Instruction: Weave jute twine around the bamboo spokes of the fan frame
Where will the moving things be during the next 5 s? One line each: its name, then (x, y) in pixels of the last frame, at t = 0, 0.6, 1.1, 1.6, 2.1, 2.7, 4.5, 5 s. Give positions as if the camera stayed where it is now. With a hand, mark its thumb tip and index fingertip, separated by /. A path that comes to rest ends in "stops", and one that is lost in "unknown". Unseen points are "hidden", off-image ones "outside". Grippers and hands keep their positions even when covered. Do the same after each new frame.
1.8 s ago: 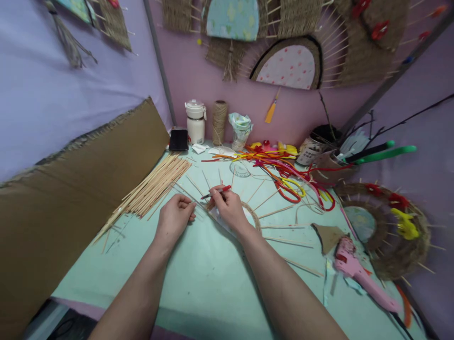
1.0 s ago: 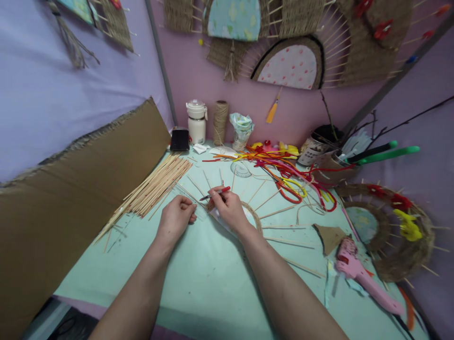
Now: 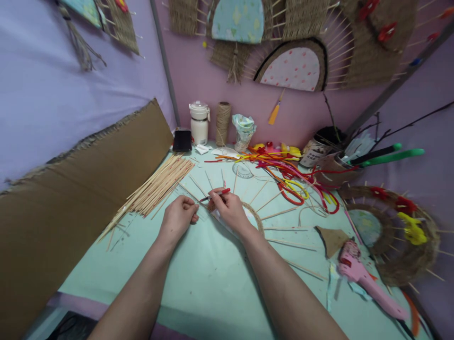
red marker pen: (215, 195) (215, 195) (215, 195) (214, 195) (215, 195) (217, 195) (223, 204) (262, 197)
clear plastic ruler: (196, 202) (196, 202) (196, 202) (196, 202) (196, 202) (196, 201) (152, 171) (202, 172)
fan frame with bamboo spokes: (236, 217) (236, 217) (236, 217) (236, 217) (236, 217) (236, 217) (212, 233) (218, 231)
left hand: (200, 204)/(194, 204) (199, 204)/(194, 205) (199, 204)/(194, 205) (199, 205)/(194, 205) (199, 204)/(195, 205) (199, 204)/(194, 205) (181, 198)/(173, 195) (205, 179)/(210, 175)
right hand: (212, 193)/(209, 202) (212, 192)/(209, 204) (212, 193)/(209, 206) (212, 193)/(209, 207) (212, 193)/(209, 204) (213, 192)/(209, 198) (231, 256)/(219, 232) (248, 204)/(247, 202)

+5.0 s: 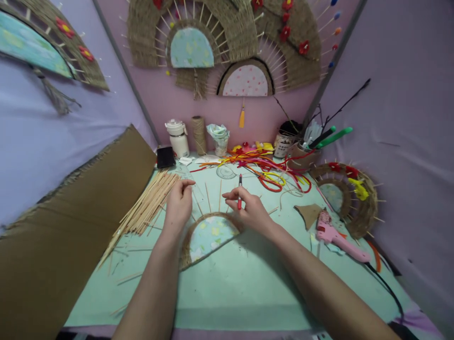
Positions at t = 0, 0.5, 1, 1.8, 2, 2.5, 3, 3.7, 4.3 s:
red marker pen: (240, 192) (237, 202) (227, 192) (227, 196) stops
clear plastic ruler: (186, 181) (199, 194) (203, 195) stops
left hand: (189, 187)/(194, 183) (199, 198)/(204, 196) (201, 201)/(205, 198) (203, 202)/(203, 198) (204, 202)/(202, 199) (205, 203)/(203, 200) stops
right hand: (229, 200)/(229, 198) (233, 202)/(227, 200) (223, 189)/(221, 194) (223, 195)/(220, 199) stops

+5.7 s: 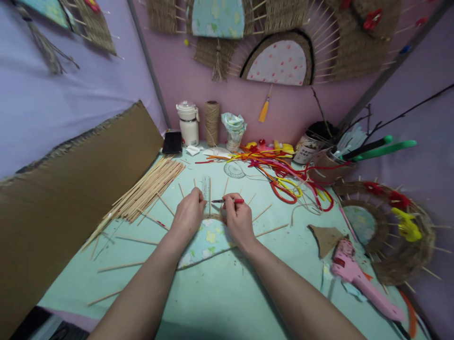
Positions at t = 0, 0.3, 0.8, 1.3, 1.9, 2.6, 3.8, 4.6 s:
red marker pen: (228, 201) (228, 201) (228, 201) (228, 201) (230, 200) (258, 210) (243, 209) (241, 208)
clear plastic ruler: (206, 195) (206, 195) (206, 196) (206, 195) (206, 196) (220, 190) (221, 196) (222, 198)
left hand: (204, 201)/(203, 201) (205, 201)/(203, 202) (204, 201)/(203, 201) (204, 201)/(203, 201) (204, 201)/(203, 201) (217, 195)/(217, 195) (216, 200)/(216, 199) (215, 201)/(216, 201)
right hand: (229, 197)/(223, 202) (229, 197)/(224, 203) (228, 197)/(223, 202) (229, 197)/(223, 202) (231, 197)/(224, 200) (253, 207)/(252, 209) (240, 206)/(236, 206) (240, 203)/(233, 211)

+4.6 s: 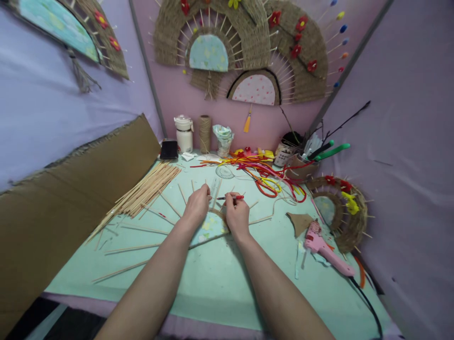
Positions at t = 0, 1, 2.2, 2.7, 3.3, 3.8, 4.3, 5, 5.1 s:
red marker pen: (231, 198) (230, 199) (231, 199) (230, 200) (246, 200) (242, 209) stops
clear plastic ruler: (214, 194) (215, 193) (215, 194) (214, 195) (215, 192) (221, 193) (224, 194) stops
left hand: (208, 196)/(210, 196) (210, 197)/(211, 195) (210, 197)/(211, 196) (210, 197)/(211, 197) (215, 184)/(214, 186) (218, 189)/(216, 185) (219, 195)/(219, 191) stops
right hand: (229, 194)/(224, 202) (229, 194)/(223, 201) (230, 195)/(224, 202) (229, 195)/(224, 201) (246, 193)/(240, 196) (240, 204)/(236, 207) stops

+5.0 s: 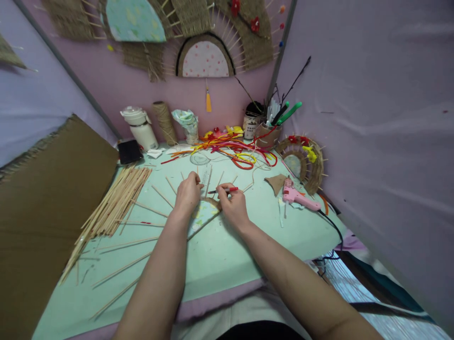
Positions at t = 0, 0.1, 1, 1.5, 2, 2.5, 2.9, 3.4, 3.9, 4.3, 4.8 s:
red marker pen: (223, 191) (224, 190) (214, 198) (211, 198) (214, 199) (224, 188) stops
right hand: (221, 187)/(217, 192) (222, 187)/(217, 192) (211, 203)/(204, 202) (211, 205)/(204, 202) (211, 205)/(205, 203) (219, 184)/(213, 185) stops

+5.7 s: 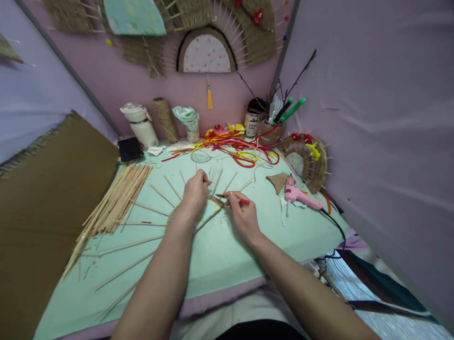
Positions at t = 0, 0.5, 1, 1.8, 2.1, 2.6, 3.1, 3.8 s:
red marker pen: (233, 199) (232, 199) (231, 200) (232, 188) stops
right hand: (231, 192)/(224, 196) (230, 193)/(222, 197) (227, 194)/(220, 199) (230, 183)/(223, 186) stops

